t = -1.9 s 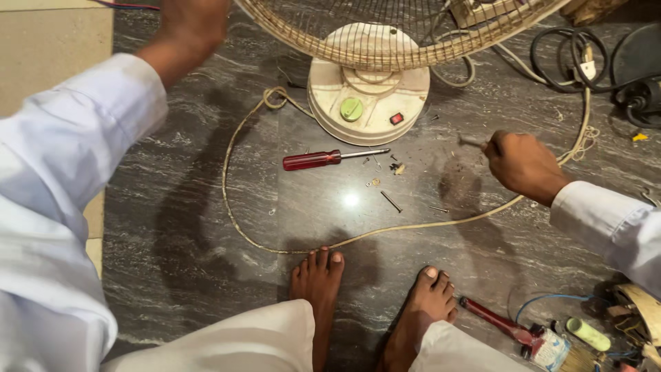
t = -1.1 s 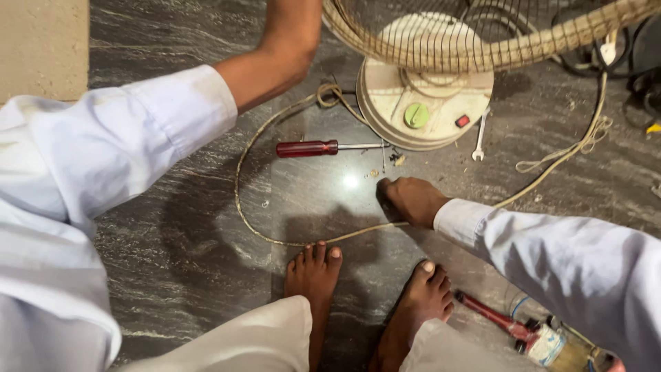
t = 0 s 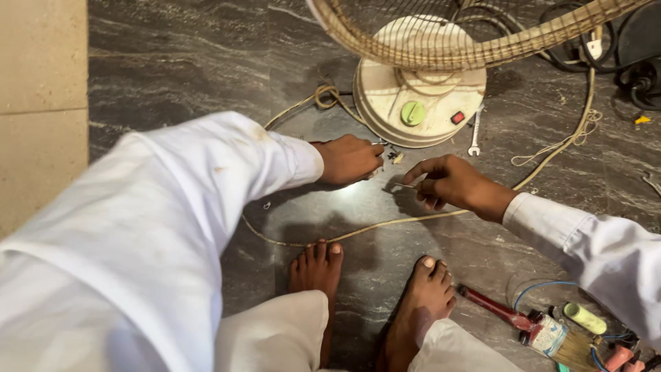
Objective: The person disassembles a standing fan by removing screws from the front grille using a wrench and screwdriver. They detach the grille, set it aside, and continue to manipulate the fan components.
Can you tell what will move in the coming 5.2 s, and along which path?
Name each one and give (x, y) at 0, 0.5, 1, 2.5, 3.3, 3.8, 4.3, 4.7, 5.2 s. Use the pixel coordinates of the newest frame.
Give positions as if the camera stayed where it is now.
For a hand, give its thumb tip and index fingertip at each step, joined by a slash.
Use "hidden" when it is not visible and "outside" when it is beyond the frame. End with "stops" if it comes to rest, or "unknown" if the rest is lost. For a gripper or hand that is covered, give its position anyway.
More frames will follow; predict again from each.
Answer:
long metal bolt: (405, 186) (409, 172) (415, 129) outside outside outside outside outside outside
left hand: (365, 178)/(369, 169) (373, 181)/(370, 175) (400, 131)/(396, 131) outside outside outside outside outside outside
right hand: (418, 189)/(406, 185) (422, 177)/(414, 178) (436, 143)/(426, 136) outside outside outside outside outside outside

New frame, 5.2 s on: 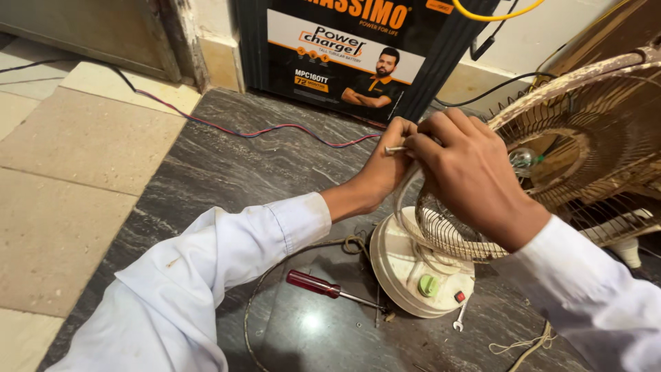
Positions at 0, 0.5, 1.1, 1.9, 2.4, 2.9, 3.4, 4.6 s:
fan head with beige wire grille: (553, 160) (517, 163) (484, 178) (492, 184) (481, 179) (487, 180) (524, 168) (518, 166)
long metal bolt: (397, 150) (373, 140) (367, 143) (361, 153) hidden hidden hidden hidden
left hand: (420, 143)/(418, 139) (366, 131)/(368, 135) (350, 126)/(347, 130) (358, 122)/(360, 130) (370, 128)/(368, 134) (382, 131)/(386, 139) (383, 125)/(387, 131) (373, 172)/(367, 149)
right hand: (417, 159)/(410, 137) (384, 145)/(398, 138) (419, 142)/(439, 81) (454, 118)/(490, 105) (454, 123)/(481, 111) (459, 114)/(485, 108) (443, 102)/(467, 99) (412, 161)/(409, 159)

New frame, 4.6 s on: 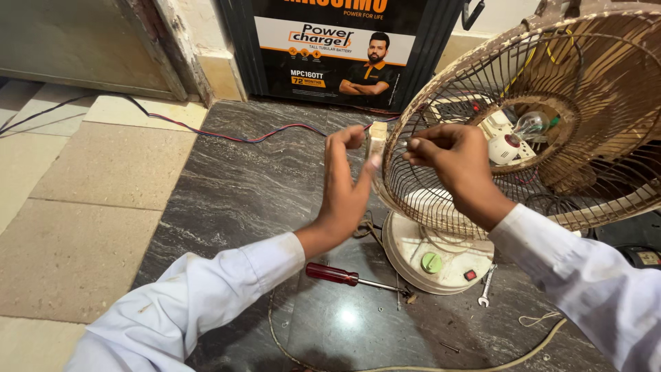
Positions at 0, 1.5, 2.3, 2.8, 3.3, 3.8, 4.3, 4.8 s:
left hand: (375, 156)/(366, 134) (399, 101)/(405, 124) (399, 102)/(404, 125) (407, 100)/(409, 125) (361, 171)/(354, 160) (374, 326)/(369, 320) (337, 289)/(347, 274) (380, 222)/(368, 200)
right hand: (416, 140)/(412, 139) (414, 150)/(405, 151) (413, 155)/(408, 148) (405, 160)/(408, 154) (427, 241)/(416, 235) (393, 316)/(389, 312) (393, 329)/(390, 316) (379, 289)/(380, 293)

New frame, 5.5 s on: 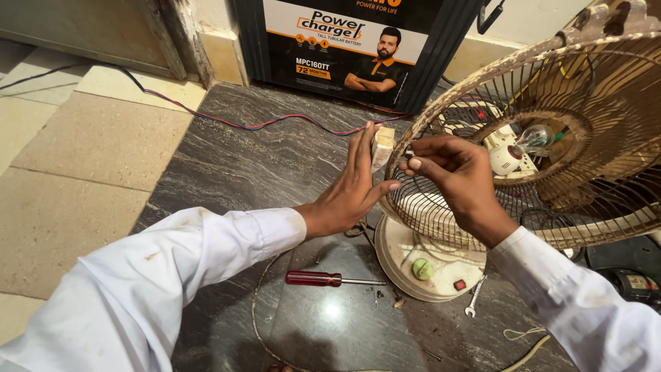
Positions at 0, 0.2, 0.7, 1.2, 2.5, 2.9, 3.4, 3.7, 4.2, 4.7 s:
left hand: (399, 184)/(368, 121) (402, 184)/(368, 119) (396, 186)/(375, 130) (397, 186)/(374, 130) (399, 183)/(376, 128) stops
right hand: (415, 161)/(413, 148) (419, 161)/(418, 147) (411, 159)/(410, 148) (414, 148)/(411, 162) (418, 155)/(413, 153) (417, 155)/(409, 153) (422, 144)/(416, 167) (424, 148)/(417, 154) (418, 156)/(418, 164) (421, 156)/(413, 153)

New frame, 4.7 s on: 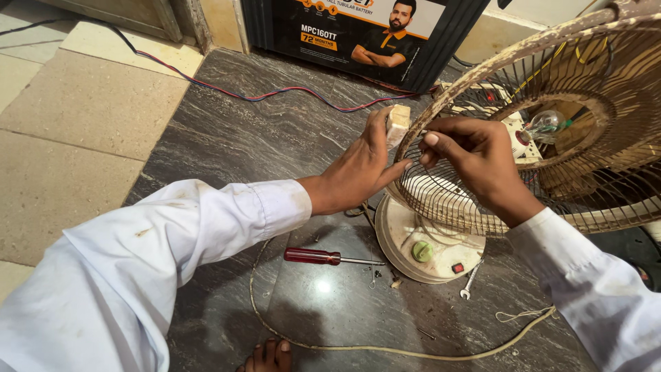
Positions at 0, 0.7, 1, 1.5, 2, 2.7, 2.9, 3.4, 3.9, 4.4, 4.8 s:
left hand: (409, 165)/(390, 106) (408, 165)/(389, 106) (408, 166)/(388, 106) (408, 164)/(389, 104) (407, 164)/(390, 103) (409, 163)/(390, 102) (407, 165)/(390, 104) (408, 161)/(393, 100) (406, 160)/(393, 126) (406, 159)/(394, 98) (408, 162)/(393, 98)
right hand: (430, 137)/(422, 133) (431, 137)/(424, 135) (432, 129)/(424, 146) (434, 122)/(424, 136) (438, 125)/(424, 146) (429, 135)/(423, 141) (426, 135)/(421, 144) (428, 129)/(423, 143) (434, 122)/(425, 141) (429, 117)/(432, 148) (430, 123)/(422, 143)

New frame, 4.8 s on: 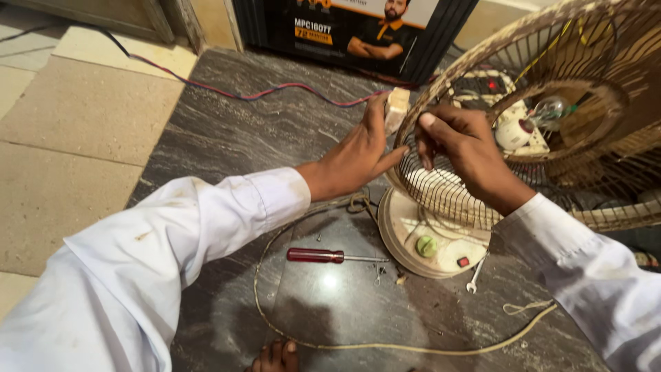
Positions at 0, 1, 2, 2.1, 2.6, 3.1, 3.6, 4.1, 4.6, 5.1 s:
left hand: (406, 152)/(388, 89) (408, 149)/(390, 89) (408, 153)/(390, 94) (408, 153)/(390, 95) (407, 151)/(389, 92) (408, 149)/(392, 102) stops
right hand: (426, 112)/(419, 132) (423, 127)/(427, 119) (425, 127)/(432, 143) (428, 122)/(432, 146) (422, 126)/(426, 127) (426, 124)/(428, 128) (430, 114)/(424, 135) (426, 131)/(433, 117) (431, 110)/(425, 132) (423, 126)/(428, 113)

